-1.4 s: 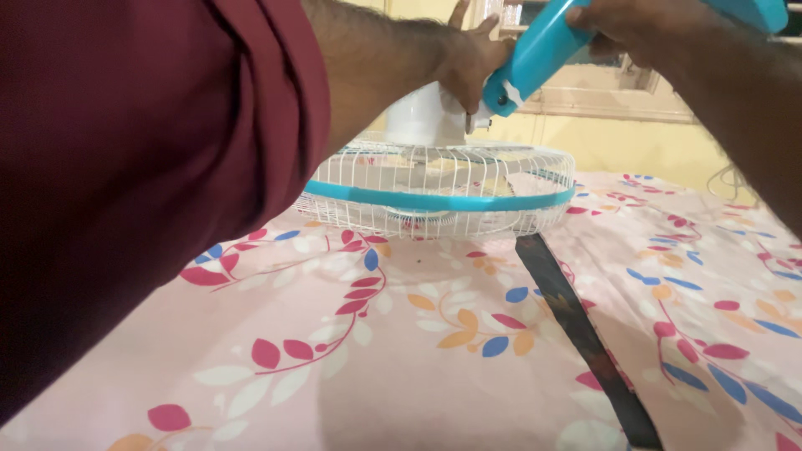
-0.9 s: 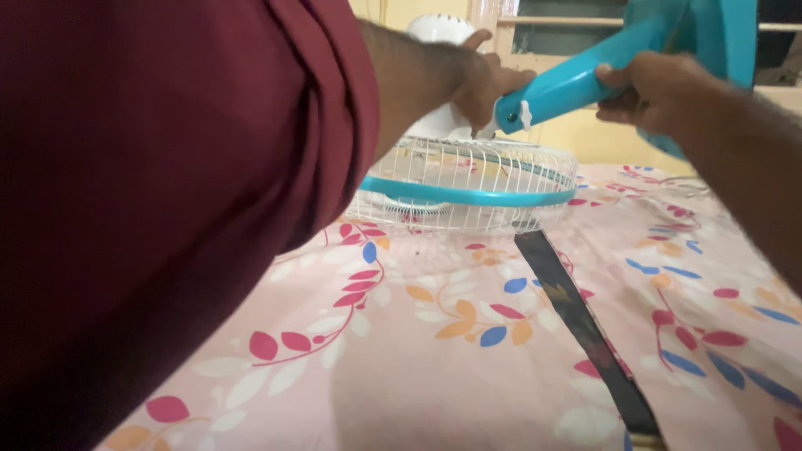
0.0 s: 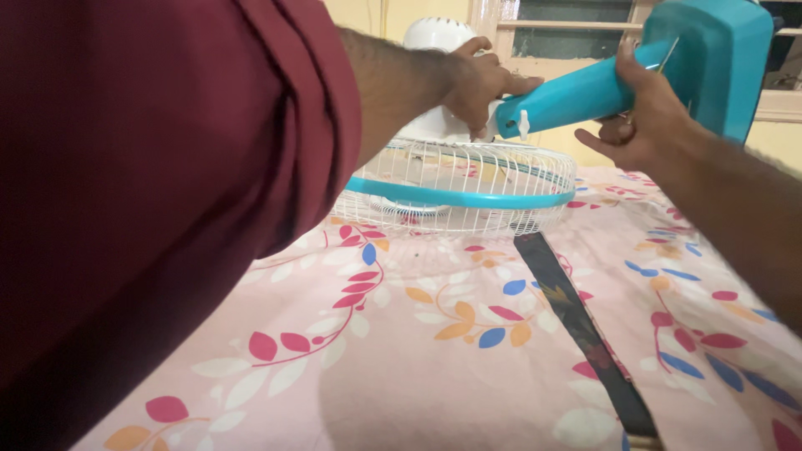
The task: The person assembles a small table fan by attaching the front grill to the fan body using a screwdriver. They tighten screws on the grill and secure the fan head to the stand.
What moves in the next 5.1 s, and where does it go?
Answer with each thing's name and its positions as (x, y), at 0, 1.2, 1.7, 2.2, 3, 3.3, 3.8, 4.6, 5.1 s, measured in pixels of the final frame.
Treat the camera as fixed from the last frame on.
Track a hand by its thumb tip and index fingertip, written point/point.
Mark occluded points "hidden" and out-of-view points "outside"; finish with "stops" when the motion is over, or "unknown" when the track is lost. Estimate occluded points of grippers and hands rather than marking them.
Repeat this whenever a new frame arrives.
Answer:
teal and white table fan: (520, 116) (520, 115) (509, 114) (503, 91) (510, 96) (509, 93) (510, 108) (508, 104) (507, 102)
yellow-handled screwdriver: (665, 60) (670, 48) (679, 49) hidden hidden hidden (517, 136) hidden hidden
left hand: (473, 141)/(541, 81) (499, 137)/(490, 92) (476, 134)/(482, 91) (469, 122)/(482, 69) (485, 131)/(478, 84) (493, 107)/(483, 77) (493, 114)/(491, 87) (488, 109)/(488, 84) (486, 107)/(487, 82)
right hand: (620, 47)/(606, 87) (628, 33)/(603, 80) (648, 40)/(616, 88) outside/(610, 29) outside/(619, 54) outside/(616, 44) (525, 146)/(537, 153) (510, 130)/(526, 138) (504, 129)/(525, 139)

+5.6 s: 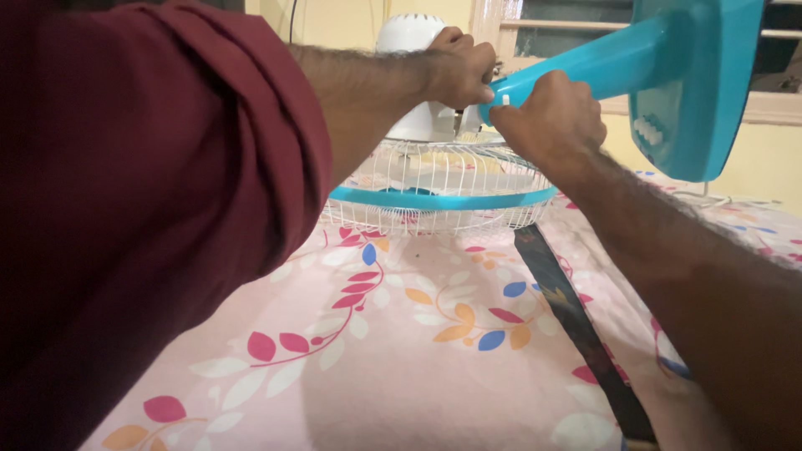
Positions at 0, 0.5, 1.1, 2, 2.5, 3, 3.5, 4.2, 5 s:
yellow-handled screwdriver: hidden hidden (484, 132) (520, 129) (501, 135) hidden hidden hidden hidden
right hand: (495, 116)/(527, 119) (496, 120)/(526, 125) (499, 122)/(501, 118) (543, 130)/(546, 137) (518, 140)/(549, 134) (504, 124)/(528, 133) (500, 127)/(525, 133) (504, 131)/(528, 124) (490, 114)/(516, 113)

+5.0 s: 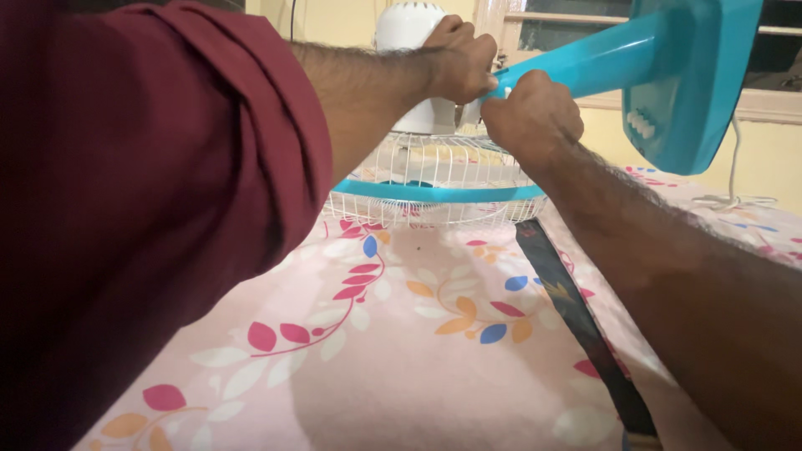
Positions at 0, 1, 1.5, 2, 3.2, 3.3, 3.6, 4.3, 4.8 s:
right hand: (493, 108)/(519, 108) (502, 116)/(517, 94) (494, 101)/(511, 96) (497, 117)/(525, 105) (509, 111)/(528, 123) (509, 110)/(527, 122) (509, 109)/(531, 122) (510, 121)/(526, 121) (505, 111)/(540, 92)

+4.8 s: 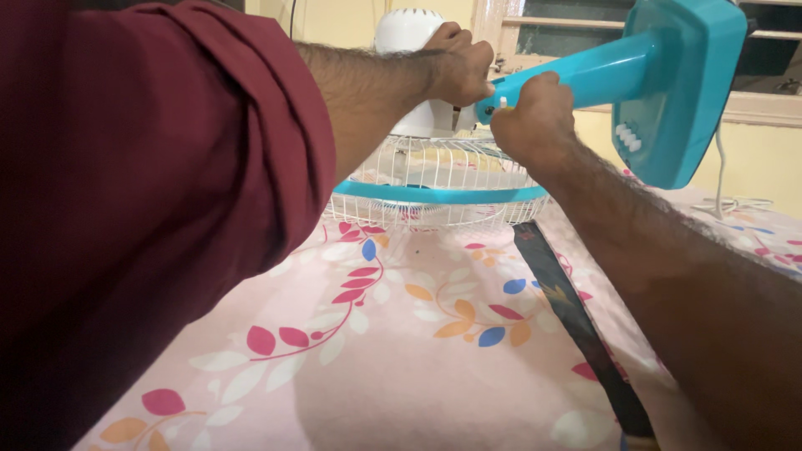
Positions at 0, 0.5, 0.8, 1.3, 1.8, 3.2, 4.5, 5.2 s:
teal and white table fan: (503, 94) (503, 98) (502, 114) (502, 112) (499, 107) (508, 116) stops
yellow-handled screwdriver: hidden hidden hidden (579, 55) (552, 54) (584, 36) (508, 130) (507, 128)
left hand: (489, 94)/(479, 67) (490, 102)/(482, 86) (475, 134)/(485, 97) (471, 124)/(484, 89) (457, 126)/(479, 68) (458, 135)/(497, 99) (460, 142)/(510, 98) (485, 137)/(478, 97)
right hand: (501, 115)/(536, 95) (493, 123)/(512, 129) (508, 136)/(518, 137) (557, 100)/(587, 82) (576, 106)/(578, 67) (565, 65)/(573, 65) (514, 136)/(534, 132) (519, 131)/(538, 136)

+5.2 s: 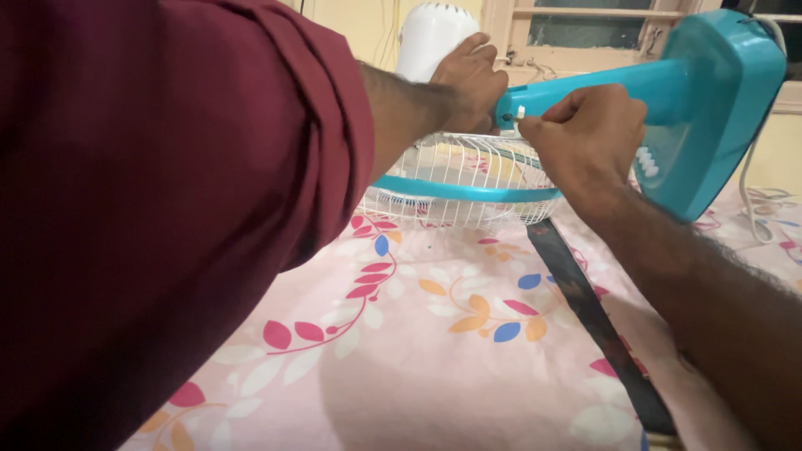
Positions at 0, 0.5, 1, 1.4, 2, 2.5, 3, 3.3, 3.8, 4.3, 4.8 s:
teal and white table fan: (519, 105) (513, 111) (513, 110) (517, 109) (517, 95) (514, 76) (521, 109) (526, 111) (526, 113) stops
yellow-handled screwdriver: (516, 120) (557, 106) (538, 77) (533, 84) (539, 62) (540, 36) (546, 63) (551, 63) (574, 60) (557, 80) (538, 116)
left hand: (494, 130)/(486, 90) (482, 121)/(502, 83) (476, 241)/(479, 124) (451, 237)/(492, 134) (413, 174)/(481, 97) (366, 157)/(444, 50) (466, 257)/(501, 149) (502, 127)/(488, 89) (475, 119)/(503, 104) (498, 109)/(495, 99) (500, 113)/(495, 103)
right hand: (528, 123)/(548, 128) (571, 109)/(576, 109) (561, 132)/(553, 89) (558, 134)/(548, 91) (542, 119)/(558, 74) (543, 124)/(551, 50) (548, 143)/(558, 77) (550, 135)/(552, 76) (561, 71)/(571, 81) (558, 91)/(554, 122) (567, 124)/(564, 127)

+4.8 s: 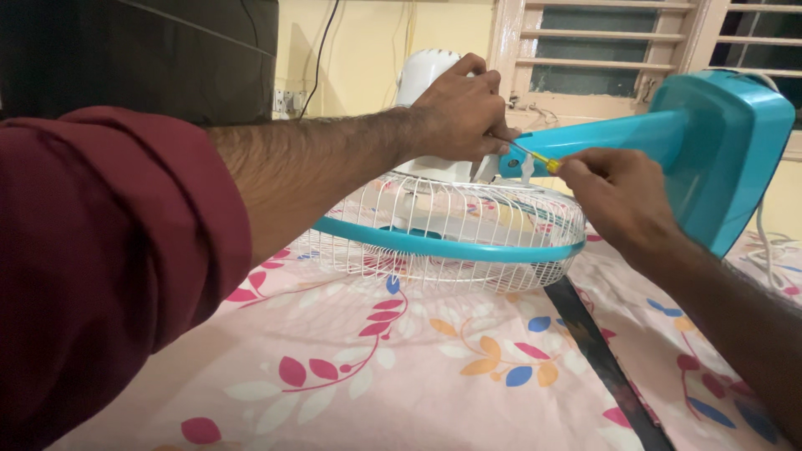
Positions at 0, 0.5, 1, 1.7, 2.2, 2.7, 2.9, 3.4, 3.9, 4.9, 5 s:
yellow-handled screwdriver: (541, 159) (533, 173) (526, 169) (522, 167) (520, 169) (522, 168) (527, 171) (525, 172) (530, 176) (539, 184) (541, 185)
left hand: (506, 155)/(500, 145) (502, 156)/(507, 145) (485, 154)/(516, 142) (470, 152)/(519, 141) (469, 147)/(520, 140) (468, 151)/(521, 139) (468, 153)/(520, 140) (470, 153)/(522, 144) (473, 157)/(525, 145) (493, 154)/(516, 140) (492, 153)/(518, 141)
right hand: (569, 168)/(566, 169) (551, 184)/(564, 183) (540, 180)/(561, 185) (534, 174)/(558, 181) (529, 178)/(557, 181) (532, 179)/(554, 180) (536, 171)/(558, 183) (533, 178)/(553, 181) (529, 186)/(551, 180) (560, 188)/(577, 188) (560, 194)/(582, 194)

